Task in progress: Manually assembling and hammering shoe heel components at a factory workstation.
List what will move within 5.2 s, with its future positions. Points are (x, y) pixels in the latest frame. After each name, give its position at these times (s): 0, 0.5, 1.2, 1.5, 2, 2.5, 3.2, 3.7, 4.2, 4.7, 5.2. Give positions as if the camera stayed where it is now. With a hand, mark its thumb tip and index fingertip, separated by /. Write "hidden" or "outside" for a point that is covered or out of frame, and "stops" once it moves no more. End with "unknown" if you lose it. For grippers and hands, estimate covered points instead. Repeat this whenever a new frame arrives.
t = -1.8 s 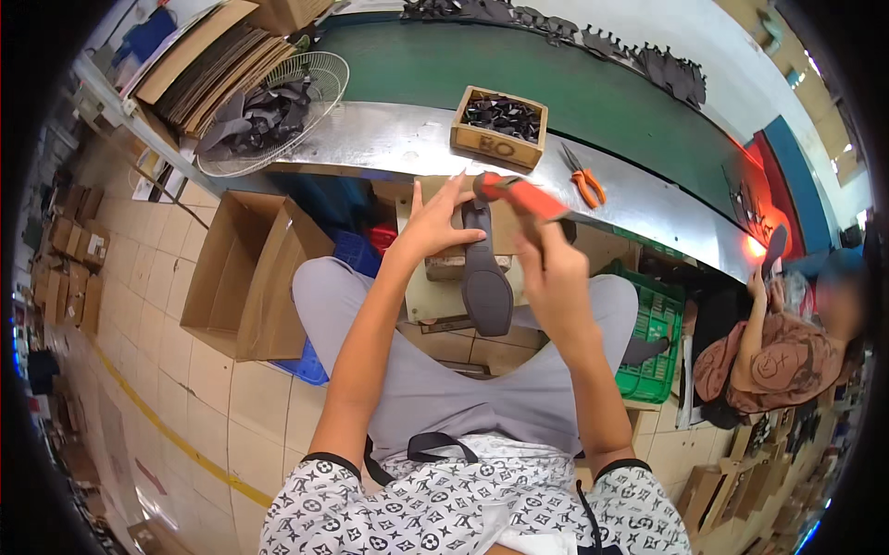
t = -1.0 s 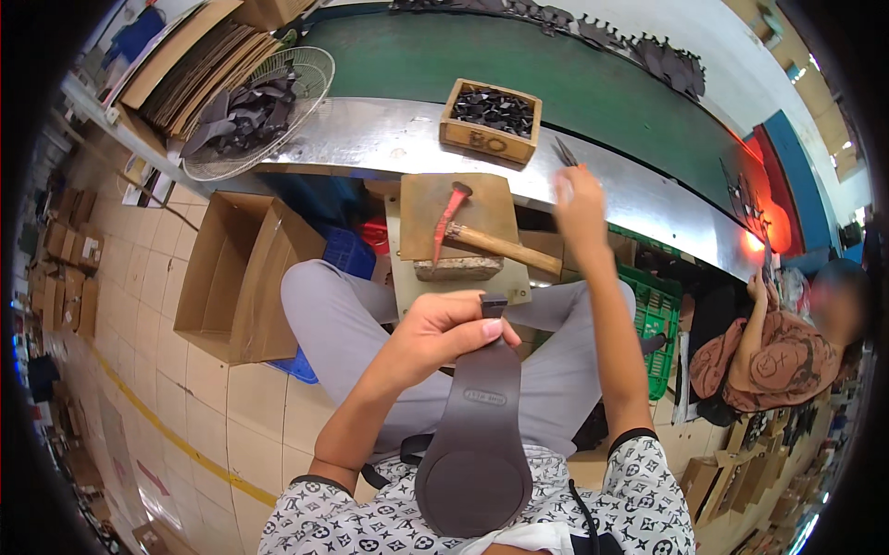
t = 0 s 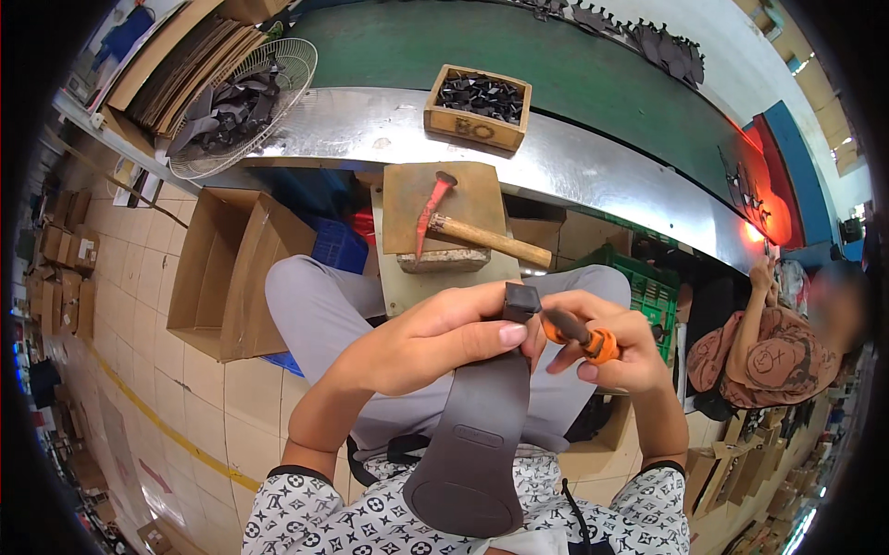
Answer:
orange-handled pliers: (576, 334) (592, 338) (607, 356) (610, 363) (605, 357) (603, 351) (612, 346) (612, 346) (605, 353) (609, 354) (602, 340)
dark heeled shoe sole: (479, 430) (485, 447) (503, 453) (502, 450) (518, 453) (514, 453) (525, 446) (525, 446) (507, 452) stops
left hand: (518, 333)/(522, 343) (517, 361)/(538, 360) (525, 362)/(548, 365) (536, 369)/(536, 390) (526, 361)/(527, 378) (523, 365)/(528, 384) (529, 351)/(538, 367) (530, 356)/(539, 368) (526, 368)/(523, 386) (530, 368)/(540, 388) (522, 359)/(536, 379)
right hand: (584, 368)/(574, 360) (638, 377)/(592, 339) (633, 399)/(628, 367) (616, 398)/(627, 368) (604, 393)/(616, 378) (620, 405)/(628, 378) (615, 396)/(626, 367) (618, 397)/(628, 367) (609, 401)/(623, 371) (615, 404)/(629, 374) (624, 387)/(626, 368)

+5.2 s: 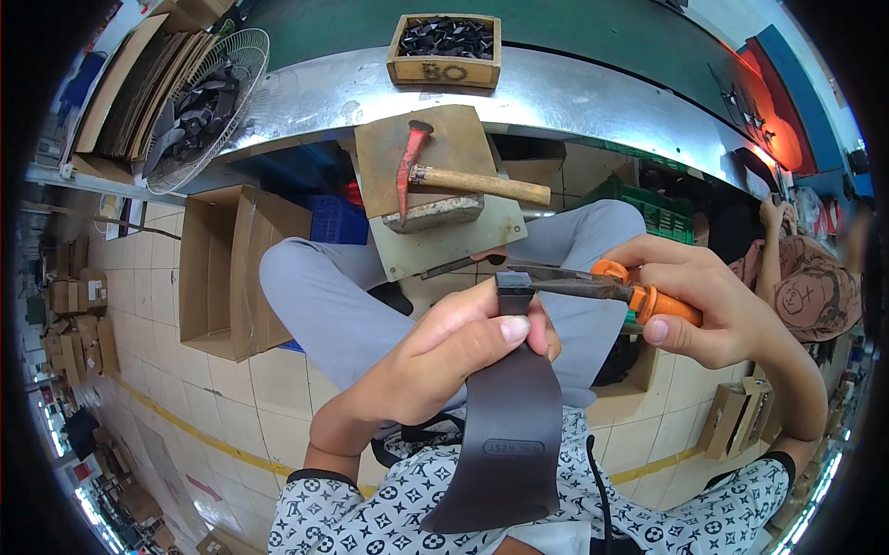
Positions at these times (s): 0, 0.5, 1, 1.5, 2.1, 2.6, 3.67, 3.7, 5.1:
orange-handled pliers: (613, 287) (623, 297) (633, 311) (569, 105) (562, 88) stops
dark heeled shoe sole: (510, 430) (522, 431) (527, 449) (511, 516) (547, 451) (545, 451) (531, 471) (529, 471) (543, 446)
left hand: (517, 319)/(539, 339) (521, 319)/(544, 344) (526, 342)/(547, 359) (524, 472)/(530, 434) (543, 358)/(558, 357) (539, 354)/(561, 358) (541, 398)/(590, 349) (541, 400)/(591, 351) (551, 368)/(575, 391)
right hand: (647, 341)/(647, 314) (640, 360)/(651, 322) (654, 372)/(659, 327) (572, 117)/(581, 115) (643, 351)/(547, 241) (553, 356)/(491, 308) (605, 330)/(502, 346) (606, 333)/(502, 348) (608, 275)/(510, 303)

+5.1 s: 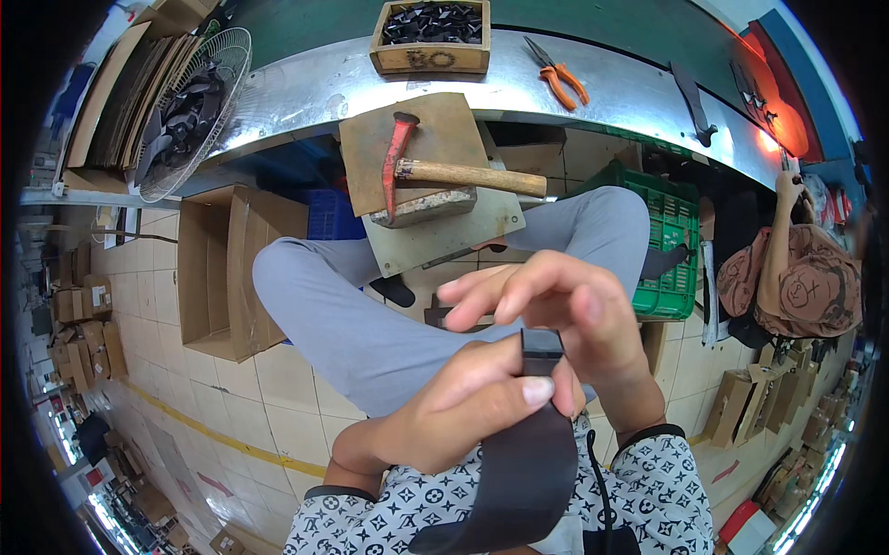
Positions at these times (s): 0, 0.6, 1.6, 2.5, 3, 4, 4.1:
left hand: (537, 387)/(565, 409) (549, 410)/(594, 356) (518, 427)/(560, 396) (520, 399)/(549, 368) (519, 422)/(568, 375) (526, 415)/(564, 369) (527, 414)/(564, 369)
right hand: (601, 290)/(493, 316) (554, 395)/(501, 358) (544, 416)/(476, 358) (541, 391)/(467, 344) (544, 408)/(493, 393) (566, 403)/(505, 376) (562, 401)/(504, 376)

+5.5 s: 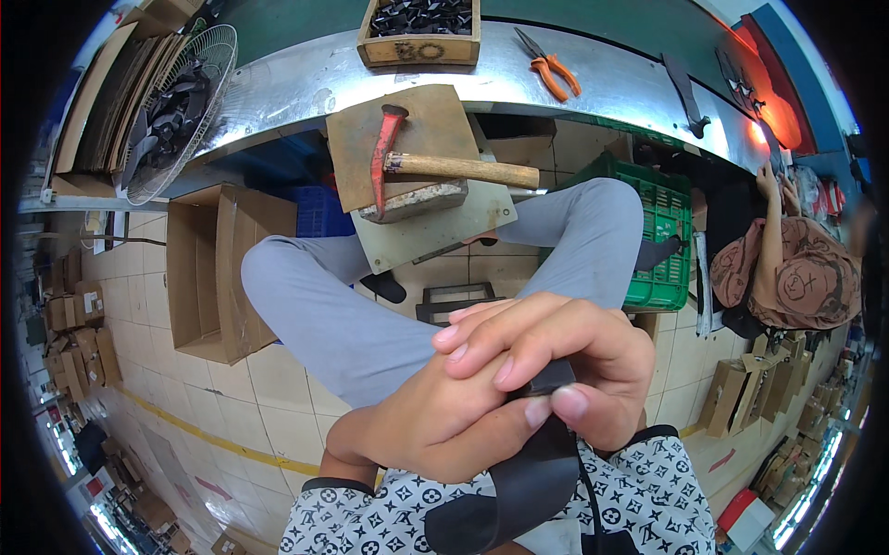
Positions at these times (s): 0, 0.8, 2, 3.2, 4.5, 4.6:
red-headed hammer with wooden handle: (428, 165) (428, 165) (428, 165) hidden (472, 199) (504, 209)
dark heeled shoe sole: (532, 475) (521, 410) (652, 533) (343, 70) hidden hidden
dark heeled shoe sole: hidden hidden hidden hidden (294, 91) (370, 119)
left hand: (539, 422)/(567, 387) (532, 318)/(549, 335) (732, 386)/(733, 403) (203, 57)/(236, 63) (292, 106)/(303, 98) (368, 113)/(358, 107)
right hand: (570, 404)/(506, 362) (589, 497)/(520, 437) unknown

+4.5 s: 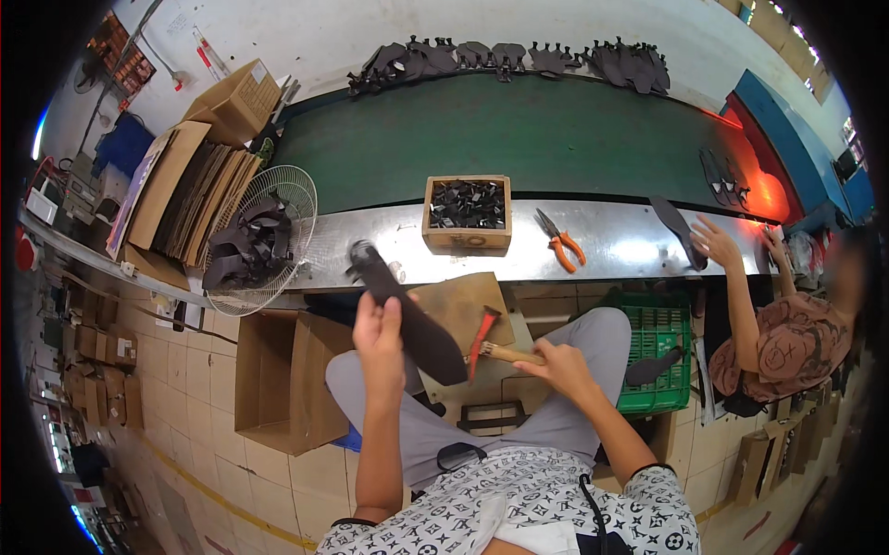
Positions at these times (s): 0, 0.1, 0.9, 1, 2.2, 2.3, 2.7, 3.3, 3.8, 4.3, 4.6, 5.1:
red-headed hammer with wooden handle: (506, 354) (529, 360) (561, 358) (572, 356) (577, 354) (564, 355) (569, 344) (510, 282) (467, 282) (498, 303) (479, 309) (488, 311)
dark heeled shoe sole: (410, 319) (443, 315) (457, 321) (457, 321) (457, 321) (457, 321) (457, 321) (474, 340) (478, 348) stops
small black heel tip: hidden hidden hidden hidden (522, 371) (516, 368) (515, 351) (490, 299) hidden hidden hidden hidden
left hand: (392, 303)/(396, 293) (435, 297)/(426, 286) (428, 207)/(428, 204) (428, 210)/(428, 207) (513, 382)/(510, 376) (509, 379)/(506, 374) (500, 359)/(480, 336) (468, 289)/(457, 277) (468, 300)/(461, 288) (472, 300)/(466, 288) (469, 302)/(466, 288) (473, 313)/(448, 274)
right hand: (519, 369)/(538, 350) (539, 372)/(557, 371) (548, 369)/(554, 365) (551, 365)/(555, 360) (527, 384)/(527, 371) (520, 377)/(518, 367) (524, 359)/(525, 351) (496, 307)/(494, 299) (477, 295)/(470, 284) (498, 332)/(495, 322) (485, 331)/(488, 319) (494, 334)/(496, 317)

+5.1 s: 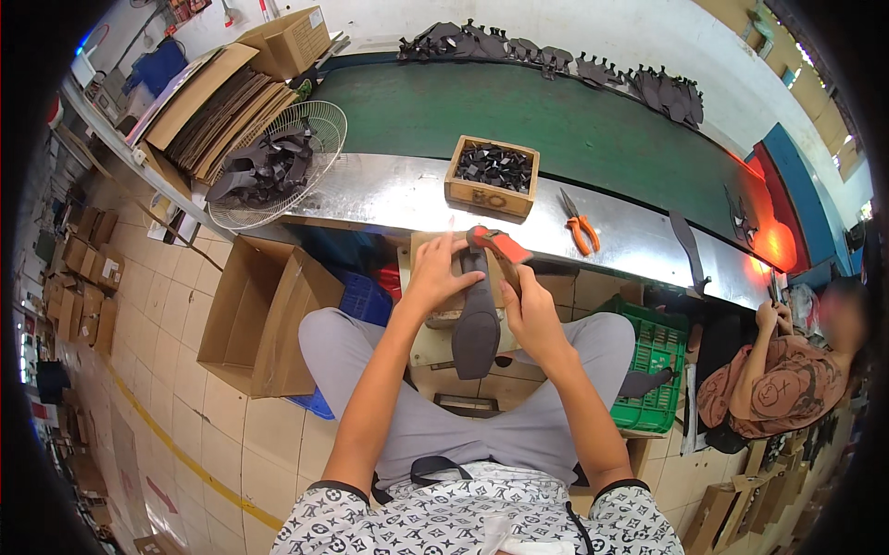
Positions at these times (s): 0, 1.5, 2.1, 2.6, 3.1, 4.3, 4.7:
red-headed hammer with wooden handle: (503, 258) (510, 244) (488, 295) stops
dark heeled shoe sole: (476, 312) (498, 402) (499, 500) (484, 529) (502, 396) (296, 134) (296, 134)
small black heel tip: hidden (501, 332) (530, 443) (565, 498) (475, 299) hidden hidden
left hand: (480, 272)/(463, 227) (498, 352)/(506, 335) (522, 466)/(533, 469) (555, 517)/(543, 542) (487, 314)/(472, 322) (313, 282)/(301, 279) (307, 283)/(296, 281)
right hand: (503, 286)/(508, 270) (521, 268)/(526, 247) (546, 449)/(523, 427) (568, 513)/(554, 482) (759, 458)/(695, 364) unknown

